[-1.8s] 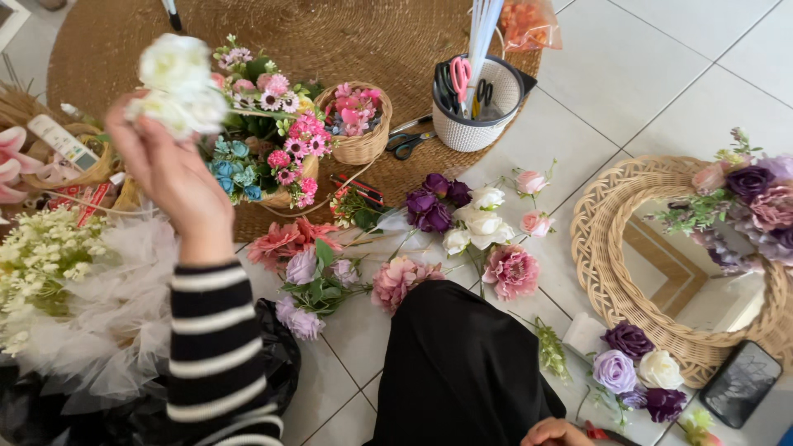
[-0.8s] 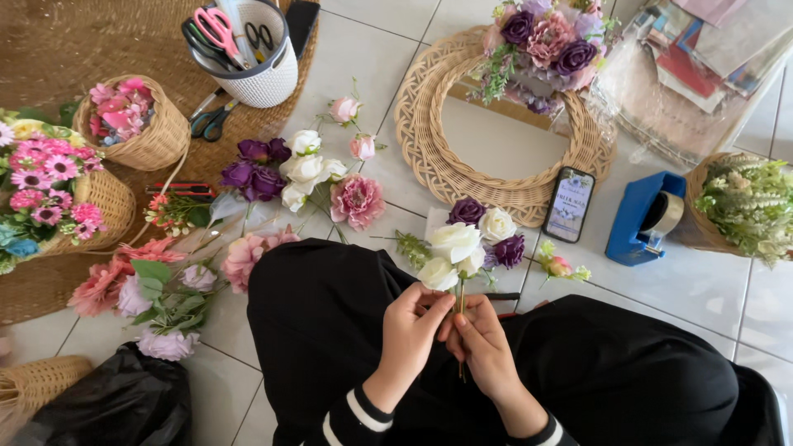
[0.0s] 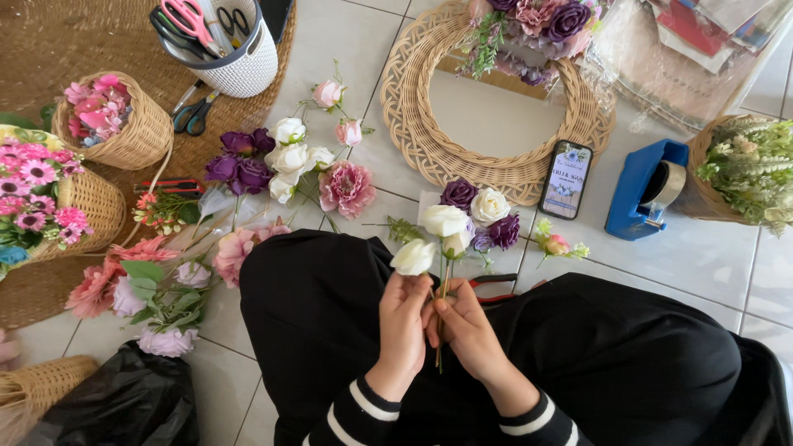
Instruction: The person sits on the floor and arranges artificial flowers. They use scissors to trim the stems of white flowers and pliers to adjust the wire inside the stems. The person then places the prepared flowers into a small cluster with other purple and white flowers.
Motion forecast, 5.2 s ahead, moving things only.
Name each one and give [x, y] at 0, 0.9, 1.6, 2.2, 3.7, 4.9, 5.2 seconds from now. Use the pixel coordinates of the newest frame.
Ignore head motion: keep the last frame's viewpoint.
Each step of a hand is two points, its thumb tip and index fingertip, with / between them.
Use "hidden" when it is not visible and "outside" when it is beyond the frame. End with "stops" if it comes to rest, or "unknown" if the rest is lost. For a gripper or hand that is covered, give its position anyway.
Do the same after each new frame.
bunch of white roses: [436, 239] [351, 249] [323, 231] [336, 235] [129, 201] [185, 154] [291, 186]
black and teal scissors: [195, 113] [195, 113] [195, 113] [195, 113] [195, 113] [366, 254] [506, 335]
left hand: [426, 278]/[427, 267] [386, 287]/[385, 277] [353, 267]/[358, 265] [369, 276]/[378, 278] [192, 188]/[179, 189] [236, 184]/[241, 172] [330, 231]/[342, 225]
right hand: [439, 300]/[438, 299] [412, 321]/[398, 319] [402, 328]/[401, 350] [415, 320]/[404, 341] [298, 184]/[300, 180] [425, 226]/[388, 205] [594, 320]/[566, 313]

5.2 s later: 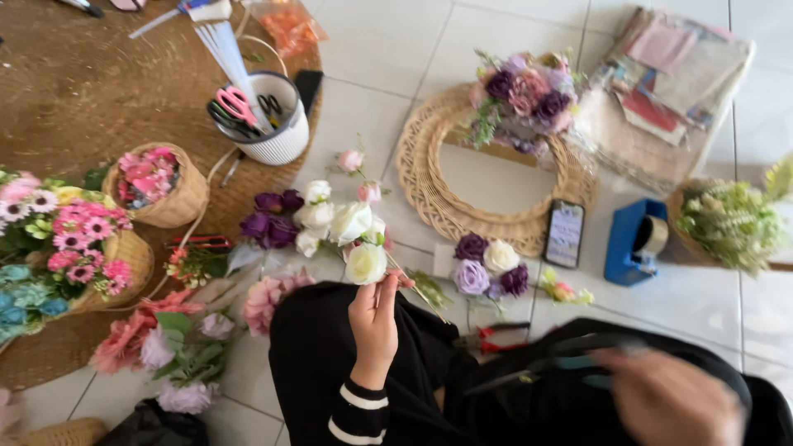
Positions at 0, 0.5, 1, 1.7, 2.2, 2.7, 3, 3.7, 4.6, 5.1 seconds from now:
bunch of white roses: [359, 242] [378, 282] [361, 282] [371, 275] [320, 270] [325, 255] [321, 261] [438, 286] [429, 289] [435, 300]
black and teal scissors: [558, 365] [532, 431] outside outside outside outside outside [543, 379] [564, 381] [540, 359]
left hand: [392, 279]/[400, 275] [432, 334]/[433, 324] [409, 343]/[410, 336] [427, 334]/[426, 337] [392, 335]/[397, 331] [384, 339]/[373, 347] [388, 327]/[388, 330] [474, 347]/[467, 343] [465, 345]/[465, 335] [483, 362]/[482, 354]
right hand: [629, 353]/[604, 347] outside outside outside outside outside/[495, 441] outside [488, 408]/[496, 404] [500, 401]/[504, 413] [507, 409]/[513, 433]

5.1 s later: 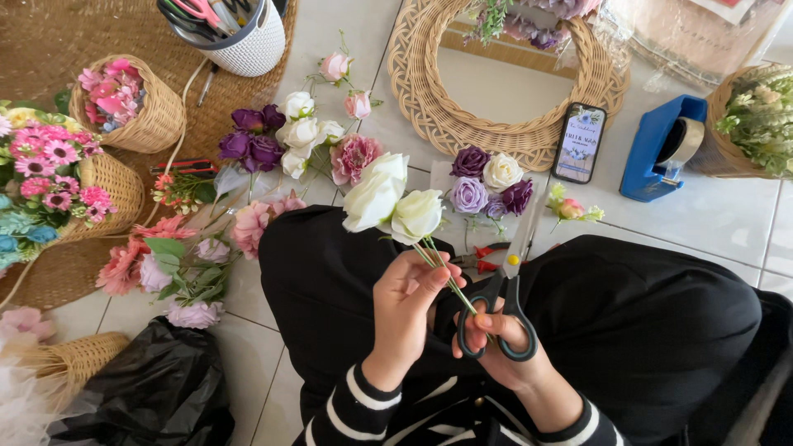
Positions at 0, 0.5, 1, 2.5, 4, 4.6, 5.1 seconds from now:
bunch of white roses: [394, 206] [447, 205] [490, 204] [452, 129] [467, 319] [485, 318] [482, 326]
black and teal scissors: [512, 266] [544, 261] [519, 251] [562, 272] [494, 341] [491, 309] [496, 299]
left hand: [445, 271]/[448, 263] [471, 277]/[466, 274] [475, 274]/[474, 273] [414, 221]/[416, 211] [460, 274]/[454, 245] [483, 284]/[478, 270] [486, 289]/[487, 281]
right hand: [477, 318]/[482, 341] [477, 302]/[477, 288] [454, 290]/[463, 284] [528, 302]/[530, 312] [491, 394]/[502, 396] [486, 368]/[495, 367] [505, 361]/[487, 357]

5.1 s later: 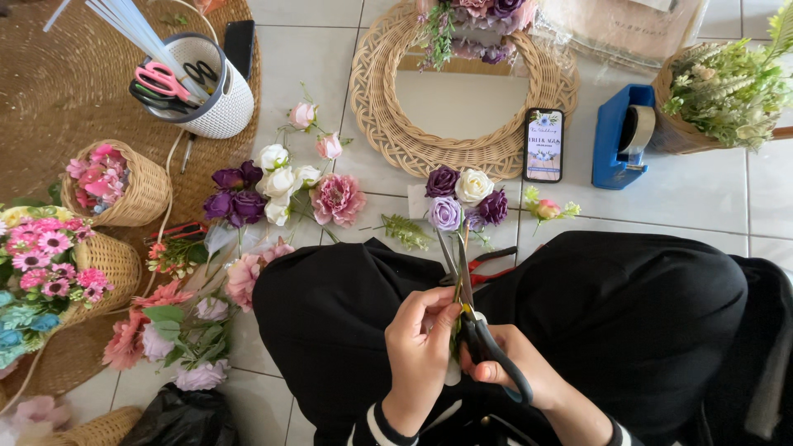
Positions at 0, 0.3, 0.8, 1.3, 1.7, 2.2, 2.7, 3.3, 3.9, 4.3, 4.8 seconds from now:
bunch of white roses: [458, 341] [460, 336] [469, 300] [435, 359] [432, 408] [428, 417] [426, 405] [416, 293] [449, 332] [454, 345] [461, 333]
black and teal scissors: [468, 312] [467, 309] [458, 323] [458, 359] [448, 393] [443, 412] [440, 409] [454, 344] [458, 332] [454, 320] [455, 312]
left hand: [455, 305]/[455, 297] [457, 304]/[455, 297] [424, 277]/[410, 276] [401, 291]/[396, 286] [391, 310]/[383, 285] [353, 318]/[352, 298] [346, 325]/[342, 302] [405, 326]/[399, 292] [429, 305]/[431, 299] [432, 299]/[436, 303] [442, 301]/[442, 317]
right hand: [480, 372]/[472, 371] [469, 374]/[469, 366] [437, 377]/[493, 353] [460, 428]/[471, 387] [506, 442]/[476, 437] [508, 439]/[484, 445] outside [445, 400]/[482, 394] [474, 394]/[473, 394] [454, 380]/[466, 379] [448, 372]/[466, 363]

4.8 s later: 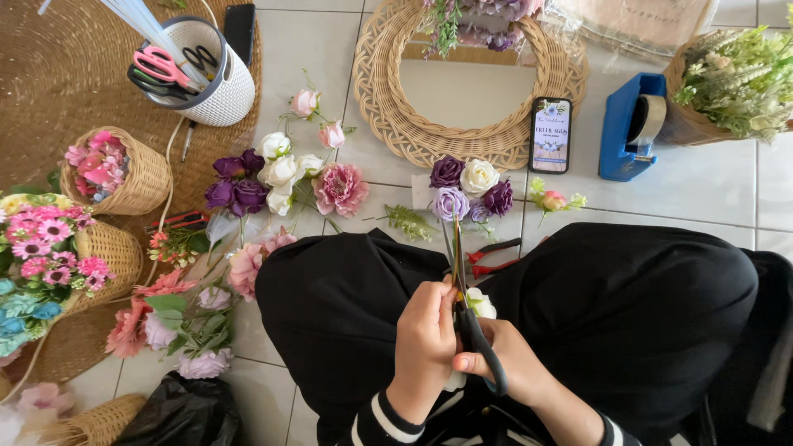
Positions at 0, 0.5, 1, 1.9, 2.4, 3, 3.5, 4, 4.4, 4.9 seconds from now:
bunch of white roses: [468, 325] [471, 316] [471, 353] [470, 377] [469, 385] [467, 392] [458, 395] [471, 390] [451, 389] [295, 310]
single white rose: hidden hidden hidden hidden hidden hidden hidden [496, 348] [540, 350] [593, 361]
black and teal scissors: [462, 304] [461, 302] [473, 303] [469, 302] [470, 304] [481, 299] [476, 306] [593, 263] [547, 254] [579, 249]
left hand: [449, 293]/[449, 309] [445, 294]/[438, 266] [454, 293]/[458, 265] [450, 297]/[451, 266] [450, 295]/[448, 265] [459, 299]/[464, 275] [447, 298]/[450, 269] [463, 299]/[468, 272] [475, 310]/[485, 279] [357, 270]/[364, 255]
right hand: [455, 363]/[472, 355] [451, 366]/[468, 352] [463, 367]/[472, 353] [463, 361]/[471, 353] [467, 363]/[477, 363] [483, 358]/[473, 362] [492, 369]/[470, 371] [507, 323]/[515, 294] [500, 305]/[516, 301] [533, 316]/[541, 309]

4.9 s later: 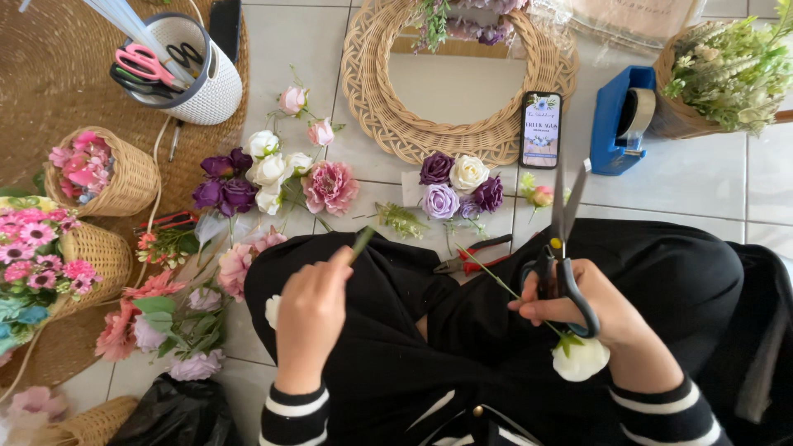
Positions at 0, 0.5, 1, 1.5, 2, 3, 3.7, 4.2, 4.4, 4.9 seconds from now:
bunch of white roses: [278, 311] [336, 336] stops
single white rose: [577, 356] [525, 380] [533, 376] [540, 382] [530, 388] [268, 207] [269, 233] [314, 342] [370, 337] [439, 338]
black and teal scissors: [556, 245] [498, 263] [482, 293] [499, 293] [497, 275] [474, 298] [409, 243] stops
red-handled pliers: [472, 258] [472, 258] [472, 258] [472, 258] [472, 258] [472, 258] [447, 265] [452, 257] [469, 276] [484, 301]
left hand: [342, 269]/[349, 254] [456, 306]/[456, 286] [448, 315]/[446, 326] [351, 275]/[356, 264] [456, 325]/[469, 314] [318, 274]/[314, 251] [318, 284]/[319, 270] [358, 302]/[381, 334] [417, 320]/[447, 318] [482, 342]/[484, 364]
right hand: [519, 312]/[527, 305] [477, 338]/[479, 322] [469, 349]/[476, 341] [480, 348]/[489, 343] [473, 344]/[481, 339] [494, 327]/[499, 328] [469, 251]/[463, 244] [493, 253]/[477, 245] [506, 285]/[504, 282] [495, 315]/[494, 326]

